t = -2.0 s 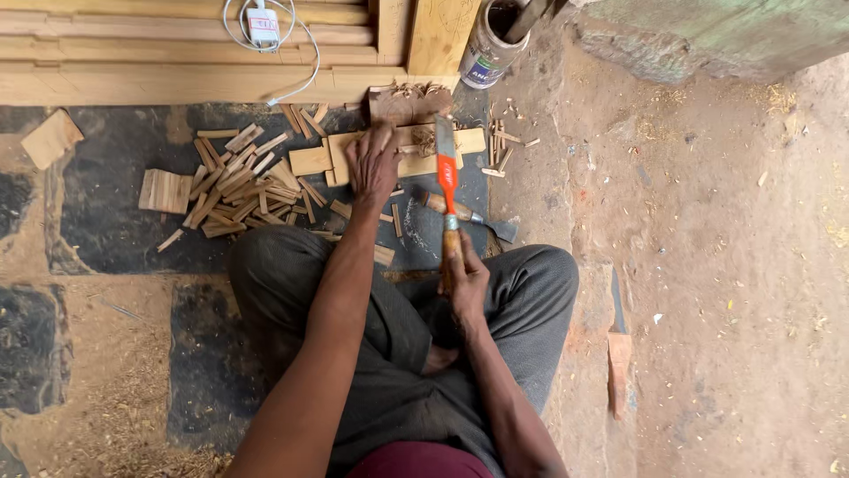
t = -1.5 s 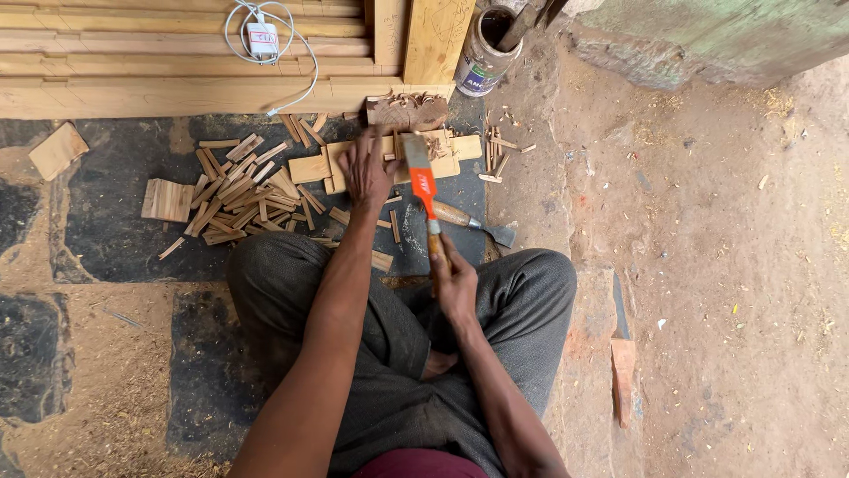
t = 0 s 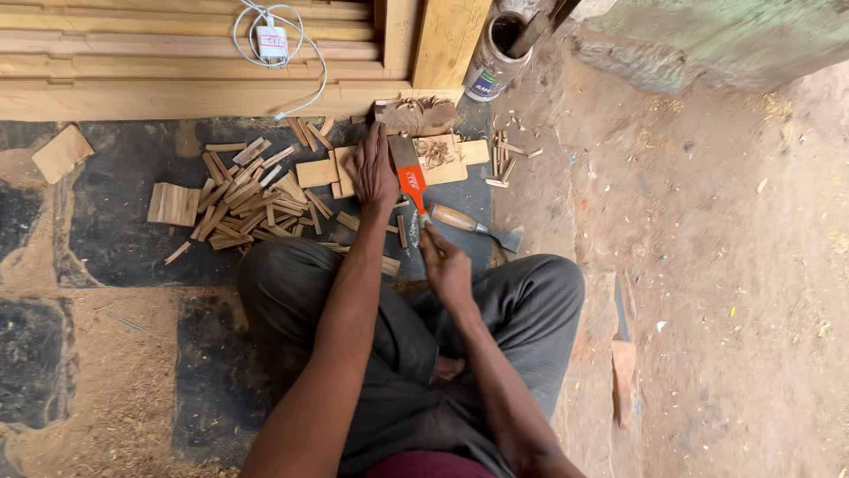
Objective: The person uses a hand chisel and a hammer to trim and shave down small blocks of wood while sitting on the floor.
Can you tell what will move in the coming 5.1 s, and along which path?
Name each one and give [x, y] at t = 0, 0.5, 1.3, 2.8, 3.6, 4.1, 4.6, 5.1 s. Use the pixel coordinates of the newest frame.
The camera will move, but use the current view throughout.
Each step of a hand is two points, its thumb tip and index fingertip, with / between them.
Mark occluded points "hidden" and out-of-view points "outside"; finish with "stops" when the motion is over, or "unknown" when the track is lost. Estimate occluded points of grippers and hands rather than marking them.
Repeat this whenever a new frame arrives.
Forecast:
orange chisel with wooden handle: [421, 207] [429, 217] [427, 219] [430, 217] [423, 212] [421, 203] [452, 210] [441, 210]
small wooden stick: hidden [404, 142] [402, 142] [403, 143] [403, 138] [399, 140] [395, 142] [421, 149]
left hand: [381, 163]/[379, 119] [402, 165]/[376, 119] [381, 159]/[378, 114] [383, 160]/[383, 117] [380, 153]/[379, 115] [383, 159]/[383, 115] [383, 118]/[394, 119] [429, 149]/[436, 139]
right hand: [422, 240]/[428, 224] [438, 266]/[444, 245] [435, 262]/[441, 243] [439, 261]/[446, 240] [433, 257]/[438, 238] [433, 248]/[440, 234] [449, 257]/[464, 238] [428, 253]/[449, 230]

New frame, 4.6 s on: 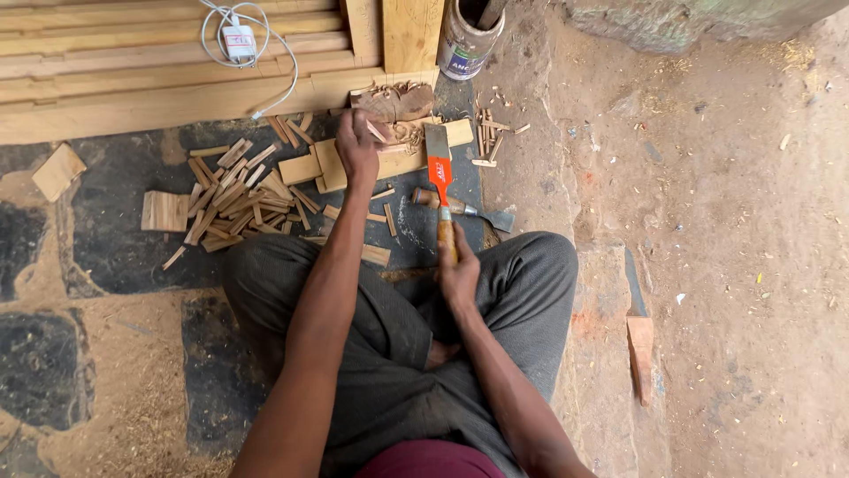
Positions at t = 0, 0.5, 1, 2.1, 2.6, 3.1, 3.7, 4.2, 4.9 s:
orange chisel with wooden handle: [442, 195] [431, 196] [425, 197] [443, 196] [443, 202] [439, 199] [434, 198] [434, 201] [414, 200]
small wooden stick: [375, 131] [402, 136] [468, 134] hidden hidden hidden hidden hidden hidden
small wooden stick: hidden hidden hidden hidden hidden [238, 158] [321, 144] [379, 133] [383, 127]
left hand: [360, 108]/[373, 108] [410, 135]/[417, 124] [479, 140]/[474, 147] [231, 210]/[225, 206] [289, 199]/[286, 194] [234, 156]/[229, 139] [376, 119]/[375, 112] [394, 151]/[389, 140] [387, 153]/[340, 116]
right hand: [442, 242]/[456, 222] [420, 240]/[441, 216] [410, 241]/[434, 215] [428, 243]/[439, 221] [429, 251]/[444, 232] [424, 250]/[440, 227] [419, 246]/[436, 224] [421, 252]/[435, 234] [425, 242]/[432, 220]

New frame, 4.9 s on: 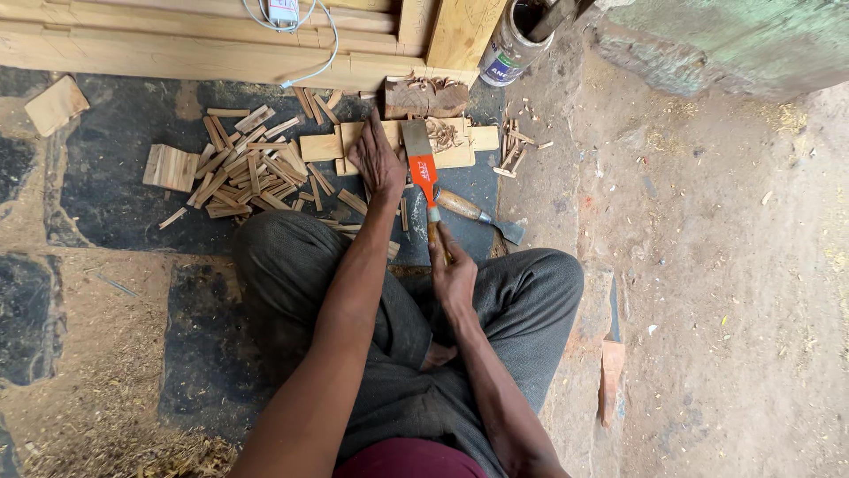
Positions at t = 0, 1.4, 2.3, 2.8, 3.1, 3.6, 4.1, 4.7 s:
orange chisel with wooden handle: [430, 198] [424, 190] [433, 206] [429, 208] [430, 209] [426, 192] [457, 197] [457, 207]
left hand: [406, 145]/[368, 99] [404, 147]/[383, 105] [407, 147]/[374, 99] [390, 141]/[374, 94] [390, 140]/[369, 93] [389, 141]/[373, 96] [418, 145]/[409, 114] [421, 147]/[415, 128]
right hand: [434, 241]/[445, 220] [433, 235]/[442, 215] [439, 250]/[446, 233] [436, 250]/[441, 234] [440, 244]/[444, 227] [436, 236]/[440, 222] [457, 244]/[463, 225] [445, 254]/[464, 233]

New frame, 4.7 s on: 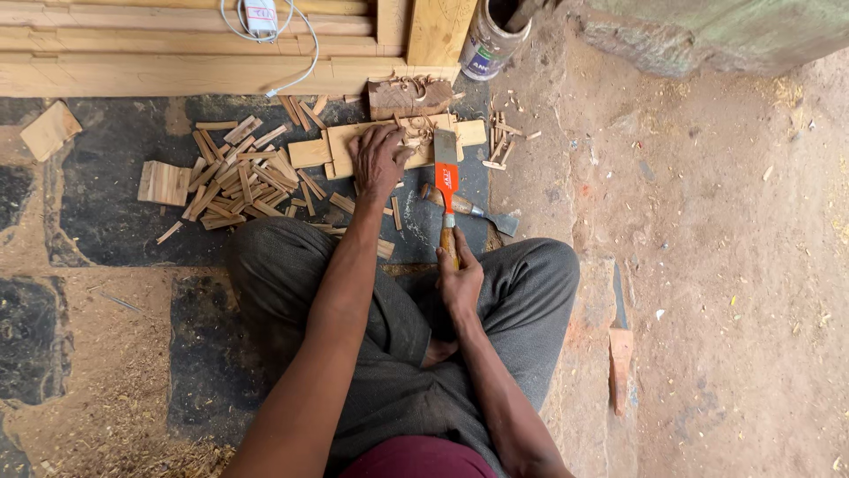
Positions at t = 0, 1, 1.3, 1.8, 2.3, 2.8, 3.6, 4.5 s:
orange chisel with wooden handle: [448, 203] [424, 206] [424, 214] [417, 187] [438, 186] [455, 204] [429, 217] [415, 185]
left hand: [410, 146]/[402, 128] [391, 145]/[360, 100] [379, 141]/[359, 95] [376, 136]/[360, 93] [404, 147]/[372, 105] [408, 150]/[402, 127] [383, 146]/[372, 103] [381, 143]/[368, 101]
right hand: [440, 250]/[458, 228] [430, 251]/[437, 233] [428, 251]/[437, 231] [425, 234]/[432, 218] [441, 235]/[450, 214] [447, 243]/[459, 224] [436, 266]/[445, 246] [420, 223]/[428, 202]

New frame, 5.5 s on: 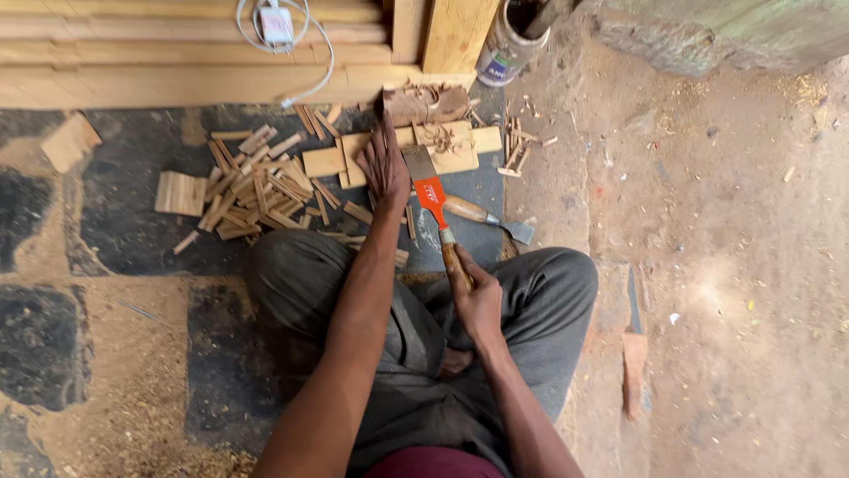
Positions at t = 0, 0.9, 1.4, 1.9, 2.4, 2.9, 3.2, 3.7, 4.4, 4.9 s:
orange chisel with wooden handle: [440, 219] [469, 211] [471, 208] [438, 211] [438, 211] [463, 208] [453, 207] [439, 220] [433, 201] [459, 210]
left hand: [390, 151]/[381, 107] [417, 155]/[415, 128] [416, 153]/[411, 128] [397, 148]/[381, 107] [390, 145]/[382, 107] [418, 154]/[412, 131] [415, 151]/[409, 126] [391, 150]/[379, 108] [389, 147]/[382, 103] [404, 117]/[405, 101]
right hand: [451, 262]/[458, 242] [468, 260]/[480, 239] [459, 257]/[480, 232] [448, 261]/[454, 243] [446, 250]/[453, 230] [462, 255]/[472, 233] [454, 254]/[467, 230] [448, 259]/[455, 242] [441, 235]/[447, 218] [454, 254]/[465, 233]

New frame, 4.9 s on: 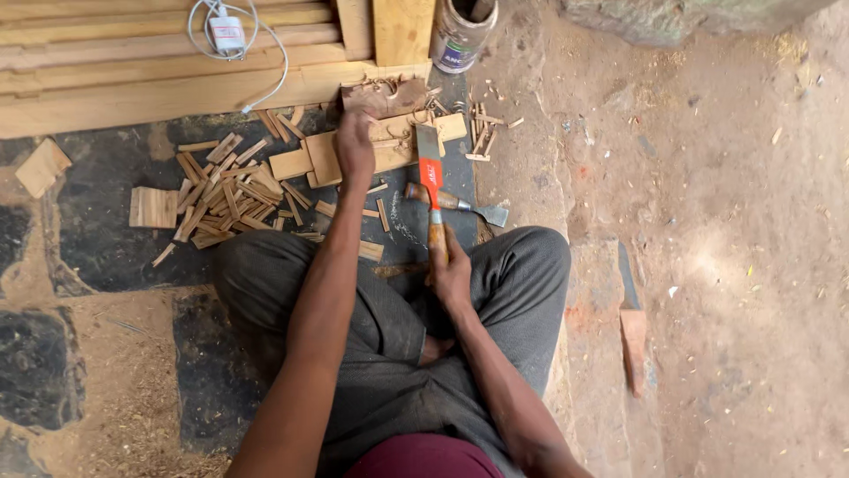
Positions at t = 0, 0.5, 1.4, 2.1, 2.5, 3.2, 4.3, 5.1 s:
orange chisel with wooden handle: [434, 200] [417, 200] [407, 200] [431, 195] [434, 199] [430, 195] [421, 195] [414, 200]
small wooden stick: [388, 124] [399, 129] [447, 135] hidden hidden hidden hidden hidden
small wooden stick: hidden hidden hidden hidden hidden [214, 177] [307, 139] [364, 143]
left hand: [370, 113]/[369, 97] [408, 129]/[409, 116] [453, 135]/[449, 137] [232, 197]/[231, 185] [241, 185]/[230, 177] [227, 173]/[222, 170] [331, 154]/[329, 139] [368, 135]/[367, 123]
right hand: [432, 244]/[443, 223] [405, 244]/[426, 225] [393, 249]/[409, 233] [414, 241]/[425, 229] [419, 245]/[429, 236] [413, 242]/[424, 232] [405, 239]/[417, 232] [396, 245]/[413, 233]

